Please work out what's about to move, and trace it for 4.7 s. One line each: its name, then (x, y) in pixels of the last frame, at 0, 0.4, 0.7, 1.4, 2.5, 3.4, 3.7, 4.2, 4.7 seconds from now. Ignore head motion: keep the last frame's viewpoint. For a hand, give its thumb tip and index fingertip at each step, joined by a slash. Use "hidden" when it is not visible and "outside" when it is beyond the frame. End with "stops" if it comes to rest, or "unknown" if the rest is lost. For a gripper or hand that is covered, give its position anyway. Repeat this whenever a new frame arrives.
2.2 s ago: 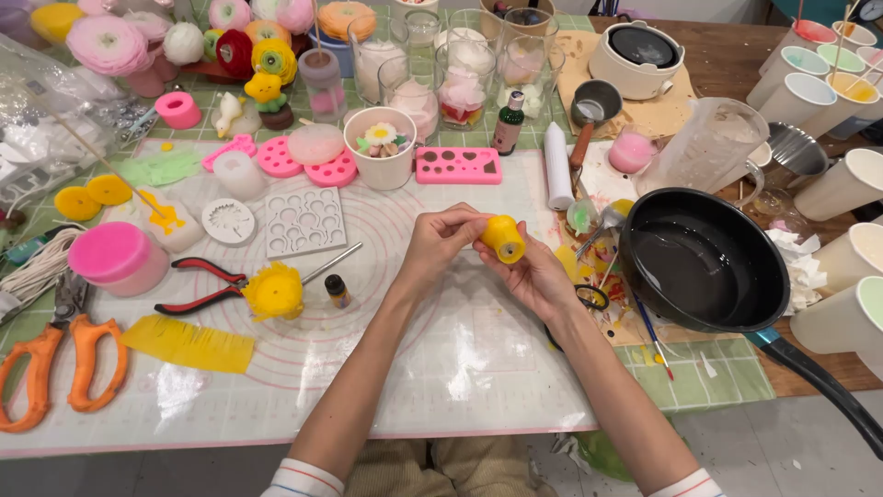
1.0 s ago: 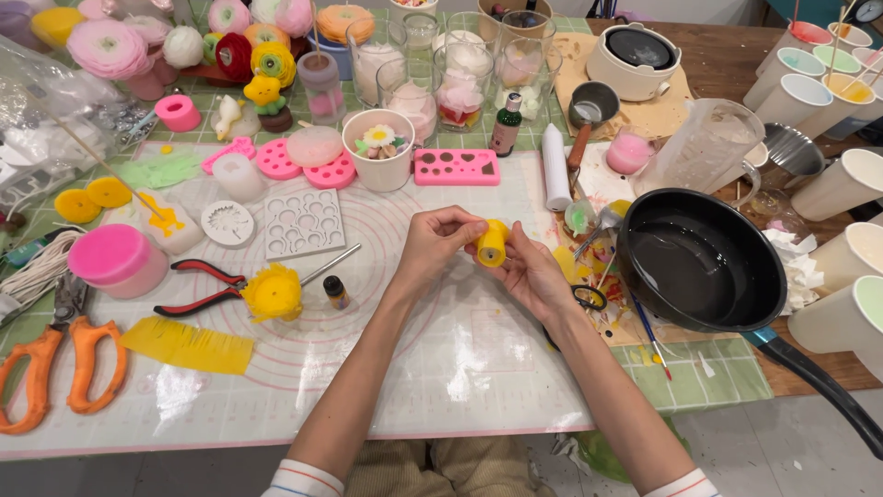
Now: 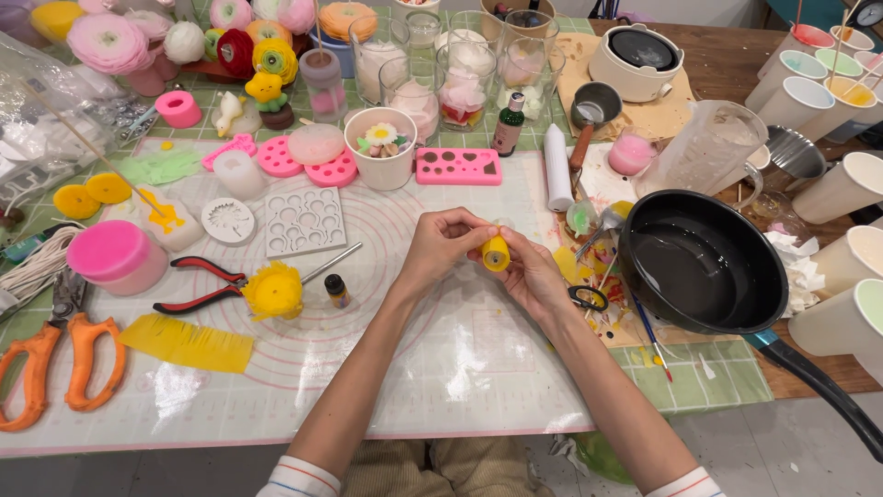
yellow wax flower candle: (495, 251) (497, 248) (499, 255) (507, 221) (504, 224) (771, 246) (783, 263) (706, 249) (686, 252)
left hand: (489, 229)/(493, 230) (488, 226)/(494, 229) (493, 230)/(496, 232) (496, 240)/(500, 204) (496, 242)/(503, 204) (550, 242)/(551, 234) (572, 262)/(579, 252) (563, 264)/(566, 256) (551, 260)/(554, 253)
right hand: (508, 229)/(489, 234) (512, 227)/(491, 229) (512, 230)/(498, 234) (527, 220)/(499, 210) (529, 218)/(500, 200) (796, 254)/(791, 219) (797, 290)/(800, 245) (708, 273)/(713, 242) (696, 278)/(689, 249)

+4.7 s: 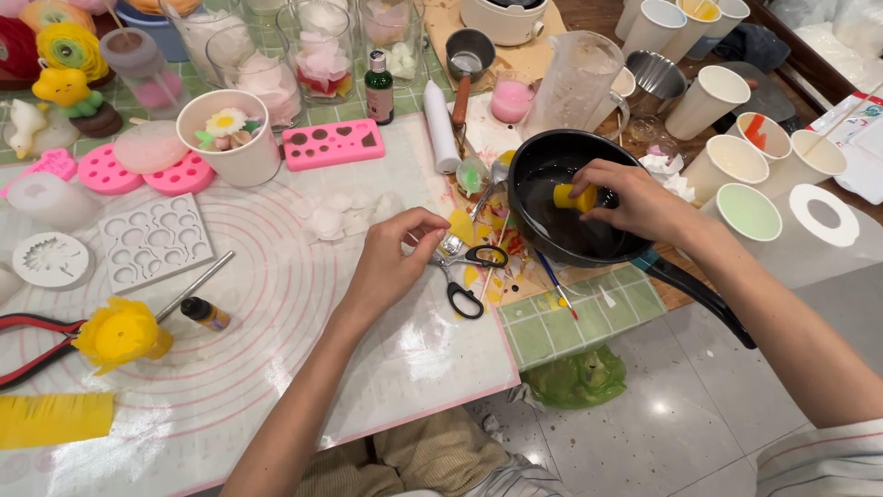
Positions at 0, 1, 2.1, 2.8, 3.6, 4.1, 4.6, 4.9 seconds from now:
yellow wax flower candle: (575, 197) (427, 164) (352, 183) (351, 193) (363, 176) (363, 185) (360, 188) (358, 194)
left hand: (442, 233)/(444, 225) (396, 173)/(394, 158) (333, 194)/(325, 186) (325, 196)/(329, 194) (336, 182)/(333, 169) (334, 186)/(329, 182) (339, 195)/(327, 186) (340, 207)/(328, 198)
right hand: (589, 221)/(577, 194) (457, 169)/(439, 138) (364, 195)/(360, 168) (368, 197)/(355, 179) (382, 185)/(373, 164) (373, 199)/(372, 171) (373, 198)/(368, 173) (365, 209)/(364, 182)

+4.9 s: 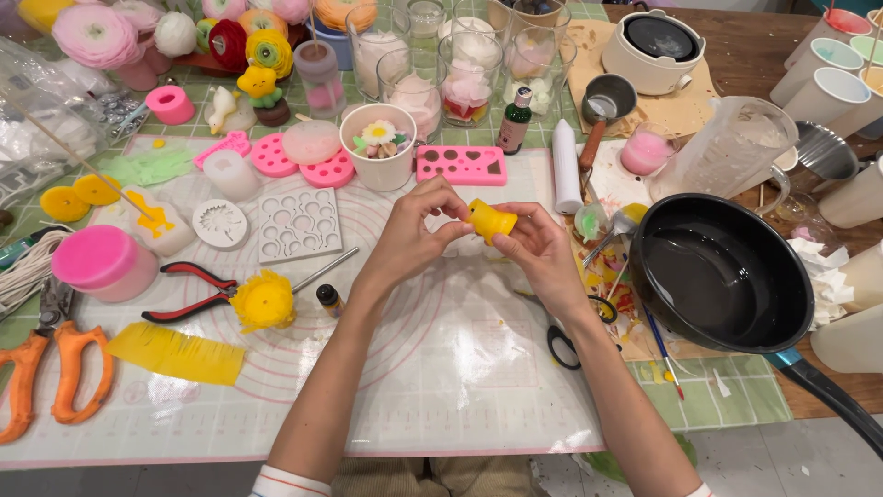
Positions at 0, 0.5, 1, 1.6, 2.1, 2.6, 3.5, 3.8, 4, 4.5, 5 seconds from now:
yellow wax flower candle: (491, 221) (489, 222) (494, 226) (494, 223) (502, 226) (509, 221) (510, 216) (512, 218) (512, 218) (516, 234) (525, 235)
left hand: (473, 230)/(463, 220) (474, 235)/(462, 222) (476, 225)/(470, 218) (478, 216)/(476, 217) (491, 224)/(488, 220) (489, 223)/(492, 209) (484, 209)/(487, 195) (495, 219)/(498, 205) (495, 219)/(496, 207) (510, 243)/(513, 233) (520, 246)/(517, 234)
right hand: (495, 237)/(497, 210) (495, 237)/(494, 212) (509, 223)/(490, 205) (493, 233)/(488, 212) (508, 222)/(494, 211) (514, 222)/(503, 207) (512, 221)/(512, 204) (515, 221)/(510, 205) (516, 220)/(509, 203) (544, 213)/(507, 223) (554, 215)/(527, 221)

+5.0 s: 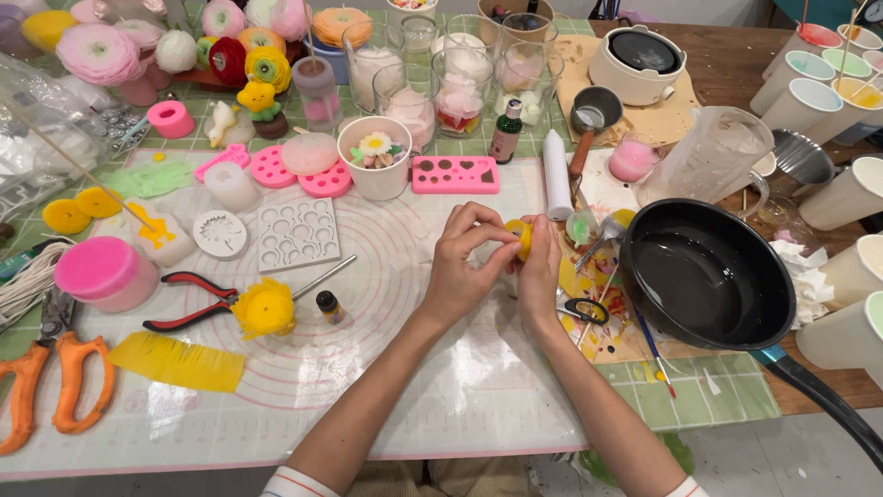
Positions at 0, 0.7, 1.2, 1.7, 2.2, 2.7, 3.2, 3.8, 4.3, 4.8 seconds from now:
left hand: (514, 249)/(511, 238) (515, 245)/(511, 237) (514, 242)/(512, 234) (509, 236)/(506, 230) (507, 245)/(499, 232) (506, 242)/(503, 233) (503, 243)/(502, 233) (505, 243)/(504, 234) (506, 239)/(504, 233) (495, 229)/(486, 233)
right hand: (547, 219)/(521, 226) (548, 224)/(528, 224) (546, 226)/(530, 225) (534, 228)/(524, 224) (539, 218)/(504, 245) (543, 219)/(506, 246) (543, 217)/(509, 244) (545, 220)/(515, 223) (540, 220)/(516, 227) (549, 214)/(516, 243)

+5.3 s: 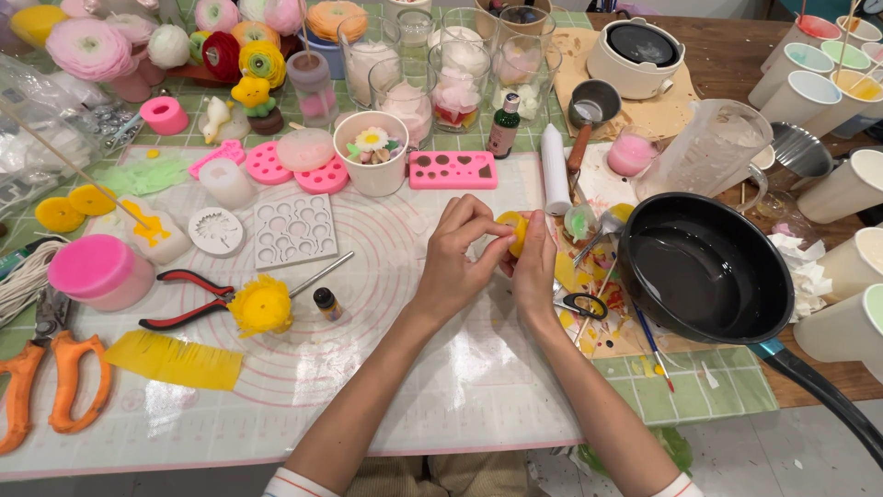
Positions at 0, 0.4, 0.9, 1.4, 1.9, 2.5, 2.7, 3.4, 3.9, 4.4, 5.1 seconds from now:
yellow wax flower candle: (513, 232) (520, 238) (520, 241) (522, 242) (517, 240) (537, 231) (547, 227) (728, 263) (709, 270) (713, 228) (482, 210)
left hand: (508, 241)/(505, 231) (515, 248)/(517, 235) (509, 246)/(510, 240) (514, 246)/(509, 242) (507, 248)/(507, 242) (499, 225)/(497, 226) (474, 212)/(475, 222) (469, 211)/(468, 221) (471, 212)/(472, 222) (487, 219)/(489, 219) (462, 210)/(463, 195)
right hand: (544, 215)/(510, 228) (543, 220)/(514, 236) (536, 224)/(503, 229) (538, 225)/(514, 236) (536, 223)/(515, 239) (551, 210)/(528, 225) (573, 210)/(543, 212) (733, 288)/(724, 251) (715, 289)/(704, 259) (712, 258)/(702, 222) (504, 203)/(471, 215)

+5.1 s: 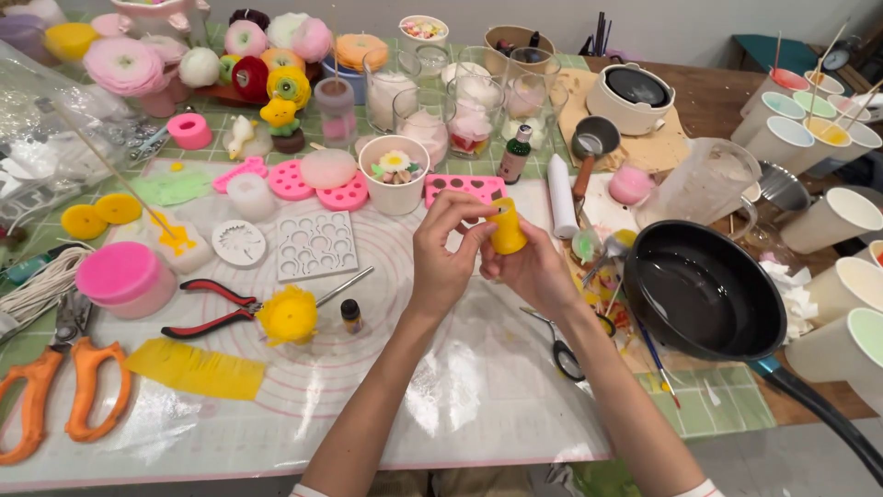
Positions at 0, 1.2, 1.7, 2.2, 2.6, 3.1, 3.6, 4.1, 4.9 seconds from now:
left hand: (490, 225)/(492, 211) (495, 237)/(499, 232) (499, 239)/(502, 226) (502, 237)/(507, 224) (503, 239)/(507, 218) (504, 238)/(508, 227) (505, 239)/(503, 230) (505, 238)/(505, 228) (493, 229)/(493, 218)
right hand: (524, 221)/(492, 231) (526, 230)/(497, 244) (533, 232)/(504, 239) (533, 232)/(503, 231) (533, 233)/(502, 223) (533, 237)/(511, 222) (527, 241)/(512, 225) (524, 242)/(514, 226) (538, 230)/(507, 209)

